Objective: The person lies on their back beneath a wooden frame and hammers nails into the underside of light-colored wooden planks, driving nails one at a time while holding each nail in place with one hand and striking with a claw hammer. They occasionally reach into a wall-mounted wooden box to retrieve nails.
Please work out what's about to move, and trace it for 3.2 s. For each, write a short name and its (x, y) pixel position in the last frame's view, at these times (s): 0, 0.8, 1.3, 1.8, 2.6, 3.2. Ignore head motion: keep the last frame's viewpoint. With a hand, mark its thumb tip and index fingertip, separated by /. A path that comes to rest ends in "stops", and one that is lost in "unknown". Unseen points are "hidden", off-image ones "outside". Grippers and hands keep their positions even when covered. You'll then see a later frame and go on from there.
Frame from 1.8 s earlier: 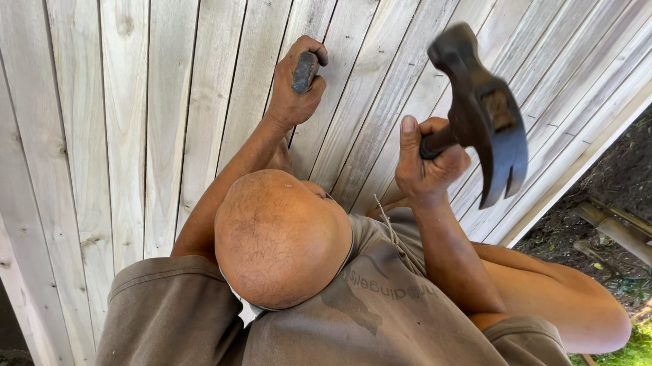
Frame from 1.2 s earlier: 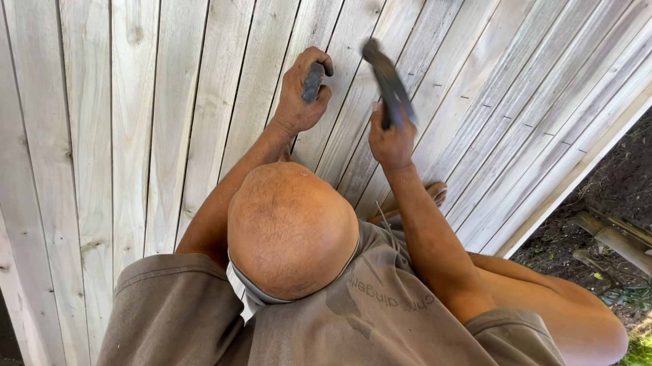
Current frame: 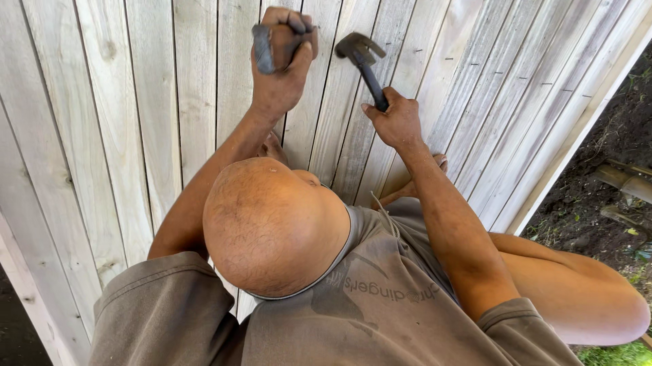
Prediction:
claw hammer with black handle: (368, 71) (402, 67) (377, 67) (375, 66) (388, 60) (388, 68)
dark gray metal chisel: (269, 49) (311, 66) (318, 77) (325, 76) (326, 74) (349, 57)
left hand: (310, 49)/(305, 33) (329, 72)/(332, 60) (331, 80)/(337, 66) (334, 79)/(339, 63) (336, 78)/(339, 62) (360, 79)/(360, 56)
right hand: (367, 105)/(381, 111) (384, 101)/(397, 114) (375, 87)/(387, 94) (375, 86)/(385, 92) (378, 91)/(392, 97) (401, 104)/(418, 96)

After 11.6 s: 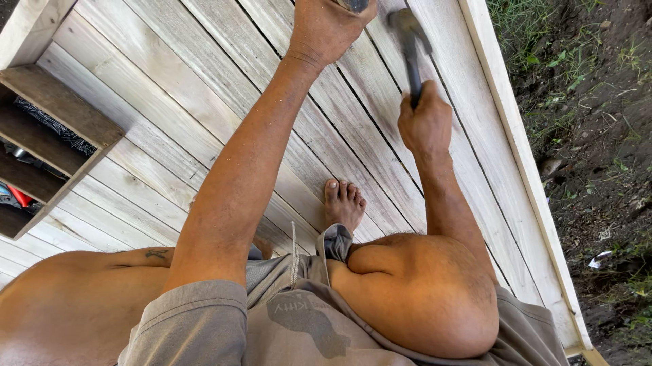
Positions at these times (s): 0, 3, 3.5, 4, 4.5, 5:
claw hammer with black handle: (411, 53) (410, 80) (376, 73) (385, 76) (385, 76) (341, 101)
dark gray metal chisel: (351, 5) hidden hidden (308, 41) (283, 54) (285, 54)
right hand: (407, 88)/(425, 96) (390, 99)/(401, 109) (382, 102)/(391, 112) (378, 106)/(389, 120) (372, 106)/(386, 118) (338, 132)/(365, 131)

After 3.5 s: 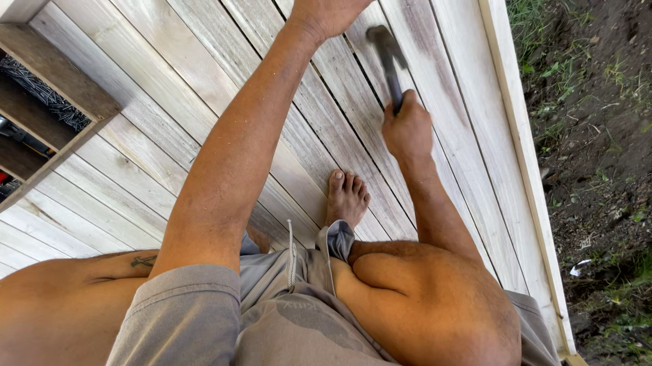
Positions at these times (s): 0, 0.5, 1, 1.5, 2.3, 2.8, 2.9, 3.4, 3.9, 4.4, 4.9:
claw hammer with black handle: (390, 65) (396, 70) (399, 69) (365, 83) (457, 77) (409, 71) (449, 112) (423, 91) (388, 75) (374, 63) (370, 73)
dark gray metal chisel: hidden (328, 24) (299, 37) (300, 37) (301, 41) (303, 37) (304, 36) (306, 37) (314, 38) (292, 61) (267, 53)
right hand: (395, 95)/(402, 106) (387, 100)/(398, 115) (383, 99)/(396, 113) (358, 116)/(385, 117) (411, 120)/(423, 130) (388, 115)/(401, 122) (394, 115)/(401, 122) (383, 102)/(394, 113) (371, 100)/(385, 105) (369, 96)/(384, 105) (359, 111)/(377, 121)

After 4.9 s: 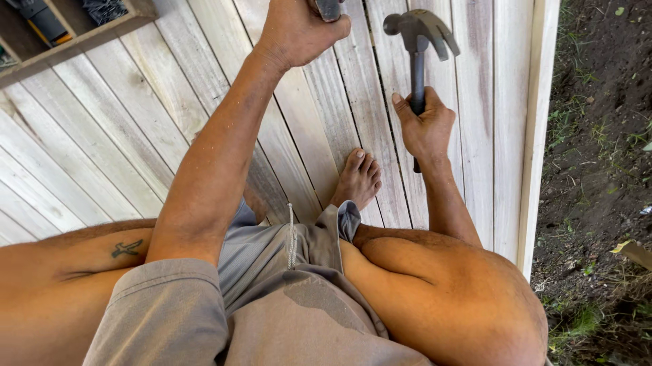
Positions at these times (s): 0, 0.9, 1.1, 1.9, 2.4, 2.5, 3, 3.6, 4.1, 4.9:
claw hammer with black handle: (418, 60) (406, 53) (411, 73) (465, 74) (388, 46) (402, 46) (406, 70) (418, 80) (387, 72) (399, 66)
dark gray metal chisel: (327, 9) (331, 22) (329, 23) (322, 28) (328, 19) (331, 16) (329, 23) (336, 19) (340, 14) (281, 13)
left hand: (345, 22)/(329, 20) (345, 32)/(337, 25) (352, 39)/(346, 29) (336, 35)/(325, 41) (346, 30)/(341, 19) (346, 29)/(340, 21) (349, 32)/(331, 20) (348, 33)/(334, 30) (356, 35)/(344, 19) (299, 24)/(286, 27)
right hand: (396, 95)/(410, 110) (392, 97)/(416, 83) (388, 94)/(402, 86) (414, 99)/(426, 114) (392, 82)/(408, 78) (401, 90)/(418, 85) (400, 107)/(413, 117) (395, 107)/(405, 112) (387, 100)/(398, 110) (391, 96)/(405, 106)

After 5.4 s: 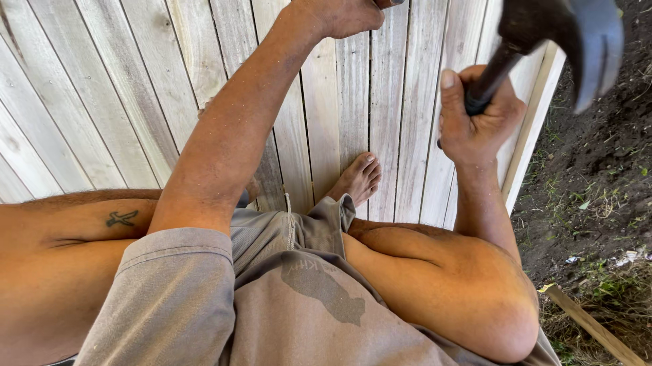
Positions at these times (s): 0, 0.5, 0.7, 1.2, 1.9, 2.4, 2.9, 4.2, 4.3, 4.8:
claw hammer with black handle: (520, 43) (411, 35) (419, 53) (462, 34) (446, 100) (438, 113) (403, 97) (455, 35) (522, 71) (412, 127)
dark gray metal chisel: (389, 3) (354, 3) (342, 9) (341, 5) (337, 9) (337, 11) (340, 11) (364, 5) (367, 9) (371, 4)
left hand: (373, 18)/(371, 15) (360, 23)/(355, 15) (346, 22)/(336, 19) (346, 22)/(336, 20) (343, 27)/(335, 19) (344, 28)/(335, 21) (349, 30)/(339, 17) (358, 29)/(355, 22) stops
right hand: (443, 75)/(451, 90) (407, 74)/(426, 86) (401, 85)/(424, 87) (419, 84)/(443, 98) (405, 107)/(415, 105) (397, 115)/(402, 125) (390, 108)/(393, 120) (415, 84)/(434, 92) (424, 83)/(435, 100) (381, 114)/(390, 105)

